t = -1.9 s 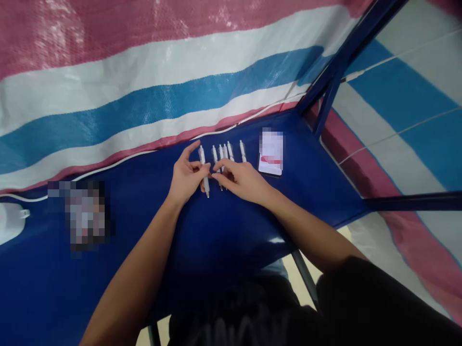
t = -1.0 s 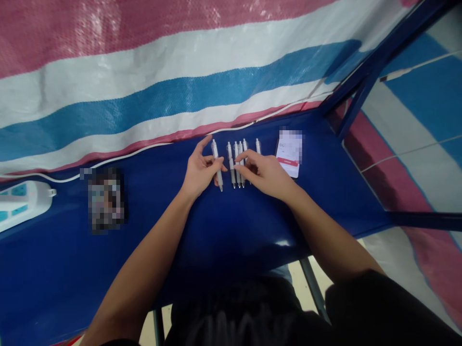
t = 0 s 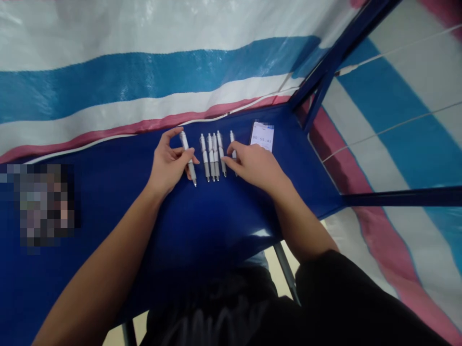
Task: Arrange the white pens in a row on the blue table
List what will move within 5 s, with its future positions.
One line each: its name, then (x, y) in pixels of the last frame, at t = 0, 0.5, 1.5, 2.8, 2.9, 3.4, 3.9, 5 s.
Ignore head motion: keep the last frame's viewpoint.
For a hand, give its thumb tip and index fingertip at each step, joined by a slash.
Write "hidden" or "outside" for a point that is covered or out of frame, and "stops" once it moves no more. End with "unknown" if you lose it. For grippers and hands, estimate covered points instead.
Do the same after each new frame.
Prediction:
white pen with grey grip: (205, 158) (205, 158) (205, 158) (205, 158) (205, 158) (205, 158) (193, 160) hidden
white pen with grey grip: (212, 158) (212, 158) (212, 158) (212, 158) (212, 158) (212, 158) (197, 159) hidden
white pen with grey grip: (216, 157) (216, 157) (216, 157) (216, 157) (216, 157) (216, 157) (201, 160) hidden
white pen with grey grip: (221, 154) (221, 155) (218, 153) (219, 154) (219, 154) (211, 158) (206, 158) hidden
white pen with grey grip: (234, 151) (232, 143) (222, 149) (223, 151) (222, 151) (214, 152) (208, 153) (210, 153)
left hand: (198, 149)/(184, 130) (198, 150)/(186, 130) (190, 151)/(183, 131) (195, 151)/(187, 136) (195, 152)/(189, 139) (194, 152)/(190, 137) (193, 156)/(194, 157) (208, 159)/(210, 142)
right hand: (224, 158)/(228, 158) (224, 162)/(222, 157) (218, 164)/(214, 155) (227, 169)/(226, 170) (227, 169)/(225, 169) (218, 172)/(214, 164) (213, 175)/(206, 167) (214, 172)/(210, 152)

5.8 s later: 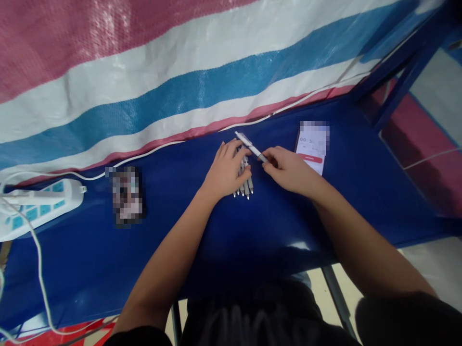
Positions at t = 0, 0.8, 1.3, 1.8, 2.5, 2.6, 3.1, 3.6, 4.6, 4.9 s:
white pen with grey grip: (252, 148) (248, 155) (241, 147) (237, 150) (254, 145) (254, 149) (262, 141) (261, 143) (263, 139) (258, 145)
left hand: (248, 167)/(252, 155) (243, 145)/(245, 140) (237, 137)/(231, 141) (231, 145)/(225, 145) (239, 153)/(234, 147) (246, 159)/(241, 152) (234, 153)/(241, 155) (231, 151)/(239, 151) (235, 154)/(242, 148) (238, 156)/(244, 151)
right hand: (264, 164)/(260, 164) (260, 167)/(268, 183) (257, 154)/(265, 159) (257, 149)/(260, 157) (273, 132)/(272, 137) (272, 133)/(271, 135) (295, 116)/(286, 119) (303, 112)/(294, 118) (305, 113)/(301, 114) (277, 132)/(276, 130)

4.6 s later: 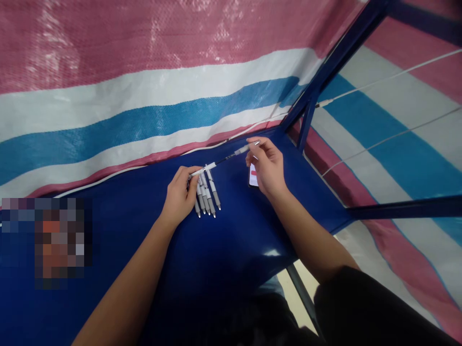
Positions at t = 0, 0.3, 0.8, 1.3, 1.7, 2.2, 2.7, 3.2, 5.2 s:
white pen with grey grip: (221, 161) (217, 167) (218, 172) (213, 172) (212, 172) (209, 173) (205, 177) (213, 184) (234, 185)
left hand: (197, 176)/(204, 170) (201, 177)/(206, 172) (202, 177)/(206, 173) (201, 177)/(202, 173) (202, 177)/(201, 172) (205, 174)/(203, 171) (207, 170)/(214, 173) (210, 173)/(217, 169) unknown
right hand: (248, 141)/(246, 142) (229, 156)/(230, 154) (227, 155)/(237, 176) (225, 174)/(230, 170) (225, 166)/(232, 167) (221, 169)/(228, 179) (221, 186)/(230, 199) (218, 196)/(231, 212) (220, 183)/(228, 153)

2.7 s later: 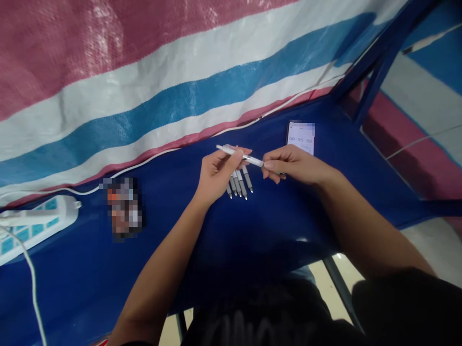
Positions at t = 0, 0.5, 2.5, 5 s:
white pen with grey grip: (242, 156) (252, 162) (271, 166) (266, 182)
right hand: (261, 165)/(267, 180) (258, 174)/(269, 193) (255, 164)/(264, 131) (252, 171)/(245, 154)

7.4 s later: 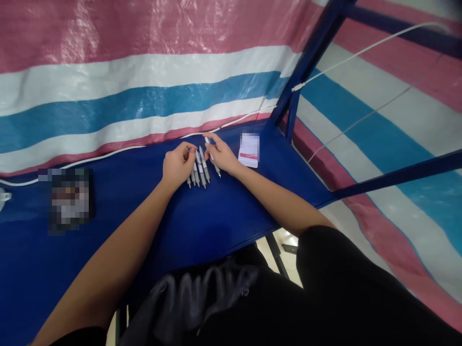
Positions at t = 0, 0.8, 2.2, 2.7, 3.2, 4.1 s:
left hand: (191, 151)/(195, 151) (191, 154)/(195, 155) (190, 139)/(198, 136) unknown

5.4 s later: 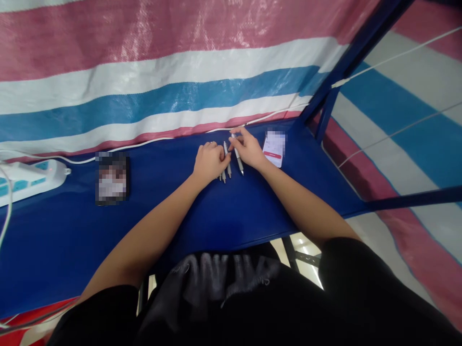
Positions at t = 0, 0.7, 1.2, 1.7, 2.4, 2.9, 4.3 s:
white pen with grey grip: (223, 174) (223, 174) (231, 157) (229, 150) (227, 127) (231, 127) (243, 131)
white pen with grey grip: (238, 154) (238, 154) (239, 153) (239, 153) (253, 166) stops
left hand: (226, 154)/(220, 161) (229, 155)/(221, 159) (226, 153)/(222, 158) (222, 145)/(221, 150) (219, 126)/(216, 137) (214, 116)/(216, 121) unknown
right hand: (229, 138)/(228, 134) (228, 137)/(232, 134) (229, 138)/(232, 134) (230, 135)/(233, 132) (220, 140)/(225, 145) (224, 136)/(232, 151) (229, 128)/(233, 141)

